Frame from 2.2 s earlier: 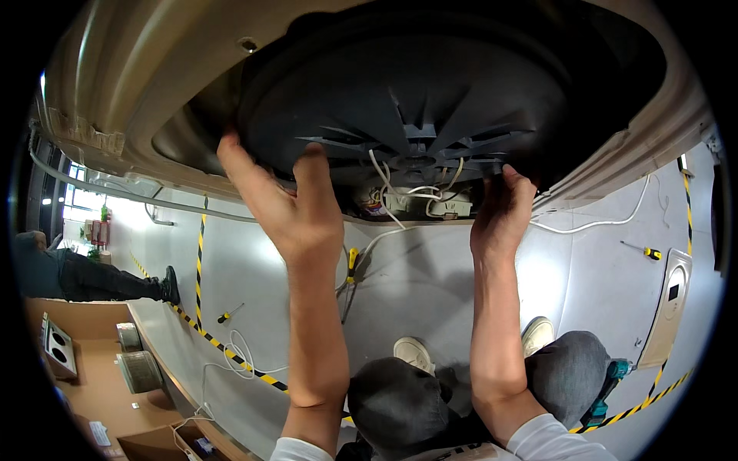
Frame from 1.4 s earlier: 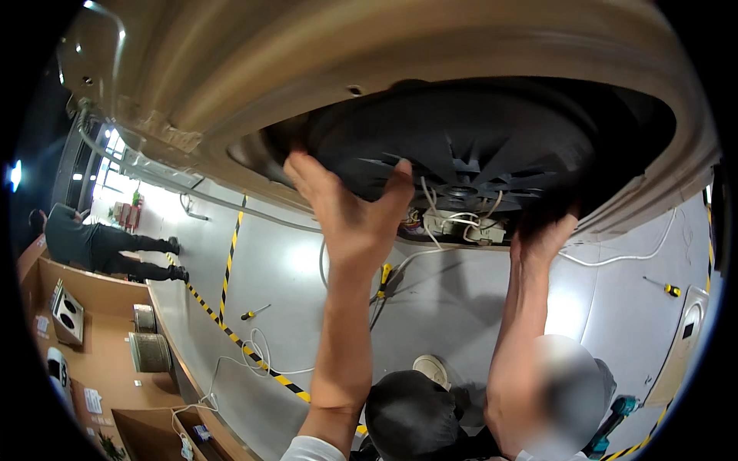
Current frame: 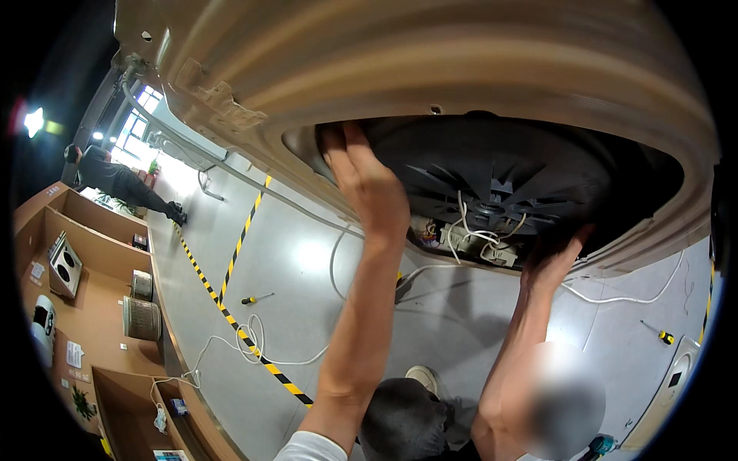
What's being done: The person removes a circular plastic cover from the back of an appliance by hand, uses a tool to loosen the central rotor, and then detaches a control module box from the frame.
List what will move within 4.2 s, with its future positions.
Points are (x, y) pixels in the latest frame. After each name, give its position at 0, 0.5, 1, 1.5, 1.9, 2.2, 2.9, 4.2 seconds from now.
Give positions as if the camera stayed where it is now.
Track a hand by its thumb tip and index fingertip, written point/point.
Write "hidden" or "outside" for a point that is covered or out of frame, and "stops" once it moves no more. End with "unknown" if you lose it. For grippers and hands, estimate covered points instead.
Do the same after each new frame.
round black ribbed plastic cover: (496, 176) (489, 169) stops
left hand: (347, 128)/(346, 111) (412, 155)/(354, 137) (428, 180)/(359, 140) (423, 174)/(351, 137) (418, 174)/(355, 133) (410, 175)/(354, 132) (413, 183)/(346, 139) (416, 180)/(349, 138)
right hand: (592, 224)/(575, 200) (570, 221)/(559, 206) (542, 214)/(550, 203) (539, 224)/(539, 215) (538, 222)/(544, 209) (540, 224)/(545, 208) (532, 219)/(560, 214) (553, 231)/(571, 214)

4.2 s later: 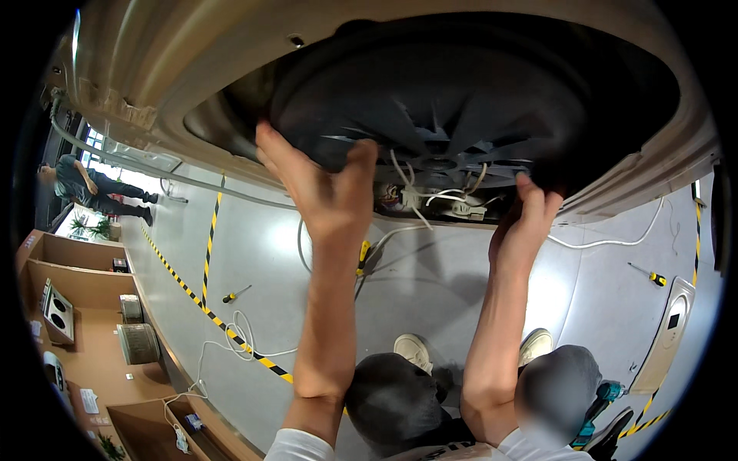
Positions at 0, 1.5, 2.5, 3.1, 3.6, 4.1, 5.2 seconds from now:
left hand: (353, 143)/(275, 113) (324, 137)/(283, 99) (319, 153)/(260, 117) (336, 147)/(275, 107) (320, 145)/(273, 105) (333, 143)/(284, 105) (336, 106)/(284, 100)
right hand: (521, 180)/(540, 159) (508, 189)/(530, 165) (524, 183)/(529, 181) (516, 191)/(535, 166) (519, 194)/(536, 170) (520, 187)/(534, 167) (564, 175)/(541, 141)

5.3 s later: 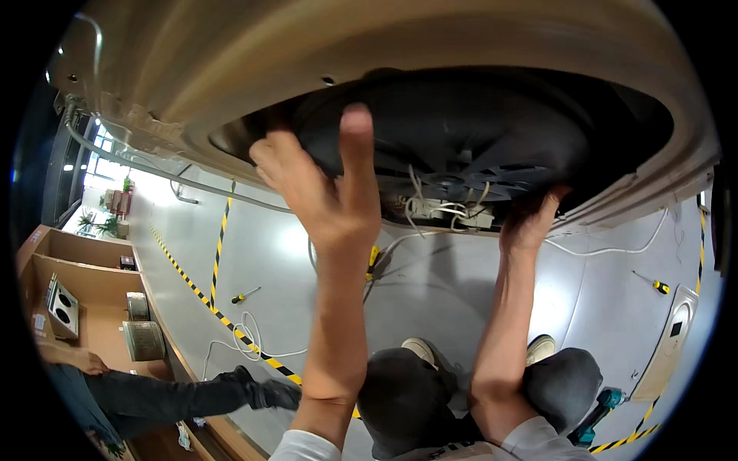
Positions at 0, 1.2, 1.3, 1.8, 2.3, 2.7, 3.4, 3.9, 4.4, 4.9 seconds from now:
left hand: (364, 119)/(302, 111) (365, 137)/(304, 119) (361, 140)/(301, 125) (350, 155)/(296, 126) (348, 156)/(292, 125) (338, 152)/(288, 123) (342, 152)/(303, 118) (340, 144)/(301, 112) (300, 112)/(299, 132) (306, 116)/(298, 111)
right hand: (569, 188)/(548, 153) (565, 182)/(544, 152) (563, 183)/(540, 156) (550, 185)/(540, 168) (540, 192)/(544, 175) (533, 201)/(541, 181) (538, 198)/(534, 190) (550, 188)/(535, 182) (563, 187)/(541, 158) (568, 186)/(546, 152)

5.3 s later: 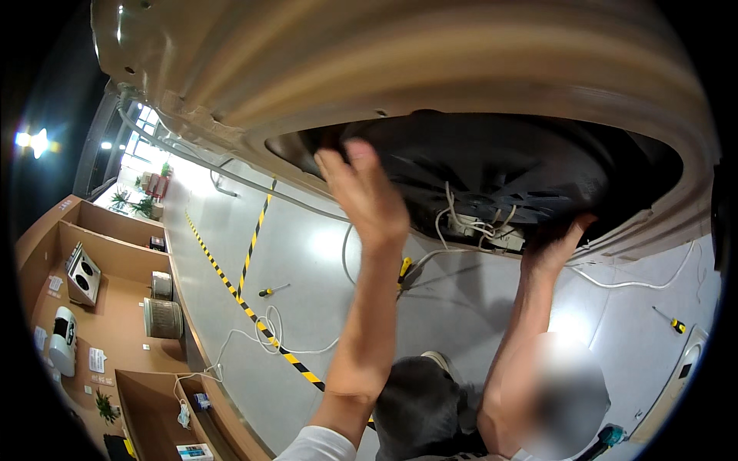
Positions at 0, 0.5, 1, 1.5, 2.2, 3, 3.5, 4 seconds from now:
round black ribbed plastic cover: (484, 165) (482, 158) (477, 156) (471, 157) (476, 162) (483, 157) stops
left hand: (352, 145)/(348, 135) (316, 129)/(331, 100) (316, 131)/(334, 113) (409, 204)/(398, 188) (382, 135)/(328, 112) (433, 146)/(338, 123) (432, 154)/(334, 125) (402, 142)/(344, 131)
right hand: (594, 216)/(576, 183) (590, 210)/(571, 181) (587, 212)/(568, 184) (585, 212)/(566, 183) (581, 213)/(567, 187) (578, 213)/(566, 195) (573, 226)/(567, 210) (571, 226)/(565, 217)

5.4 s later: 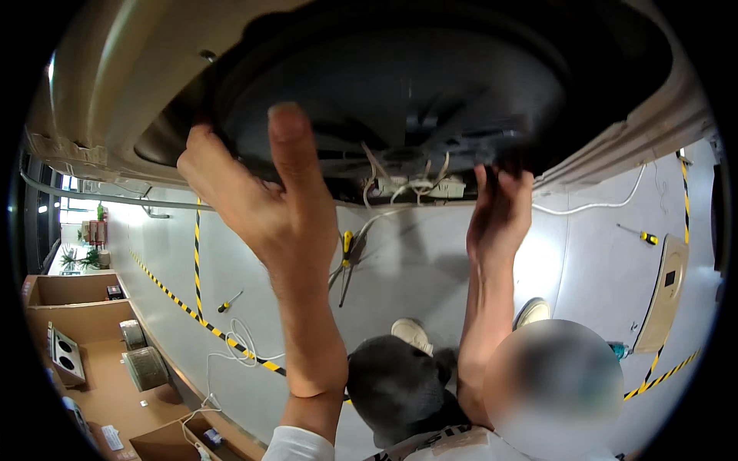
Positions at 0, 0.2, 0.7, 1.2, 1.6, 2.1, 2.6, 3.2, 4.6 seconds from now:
left hand: (261, 107)/(241, 128) (249, 104)/(244, 125) (287, 86)/(236, 110) (305, 82)/(224, 105) (244, 120)/(235, 134) (267, 119)/(220, 102) (248, 104)/(230, 112) (256, 128)/(214, 115) (250, 111)/(242, 102)
right hand: (511, 181)/(515, 150) (521, 176)/(513, 160) (507, 167)/(506, 160) (508, 170)/(509, 158) (508, 169)/(503, 159) (501, 166)/(502, 168) (501, 167)/(513, 140) (501, 181)/(518, 144) (510, 165)/(505, 162)

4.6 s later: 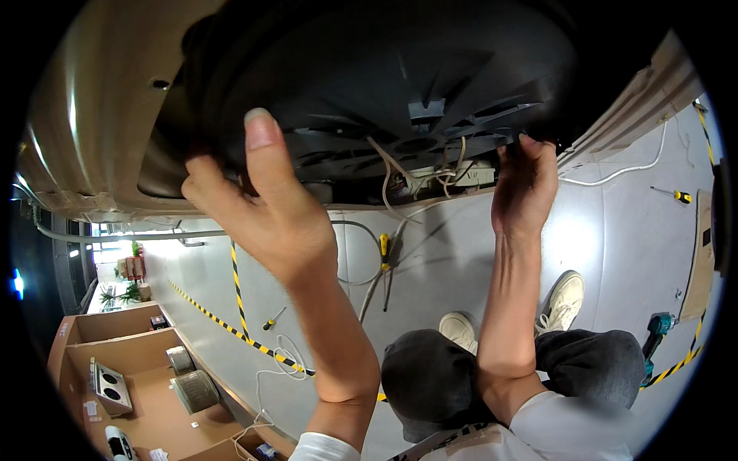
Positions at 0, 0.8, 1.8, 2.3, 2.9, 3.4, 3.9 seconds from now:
round black ribbed plastic cover: (409, 92) (402, 94) (397, 94) (393, 86) (403, 97) (408, 81) (402, 83)
left hand: (247, 132)/(241, 125) (276, 125)/(234, 139) (302, 143)/(217, 143) (395, 185)/(280, 144) (289, 137)/(210, 111) (302, 145)/(230, 119) (290, 154)/(228, 124)
right hand: (533, 140)/(527, 137) (553, 120)/(527, 100) (503, 146)/(524, 120) (516, 148)/(527, 119) (533, 128)/(523, 125) (527, 117)/(518, 100) (523, 121)/(518, 116)

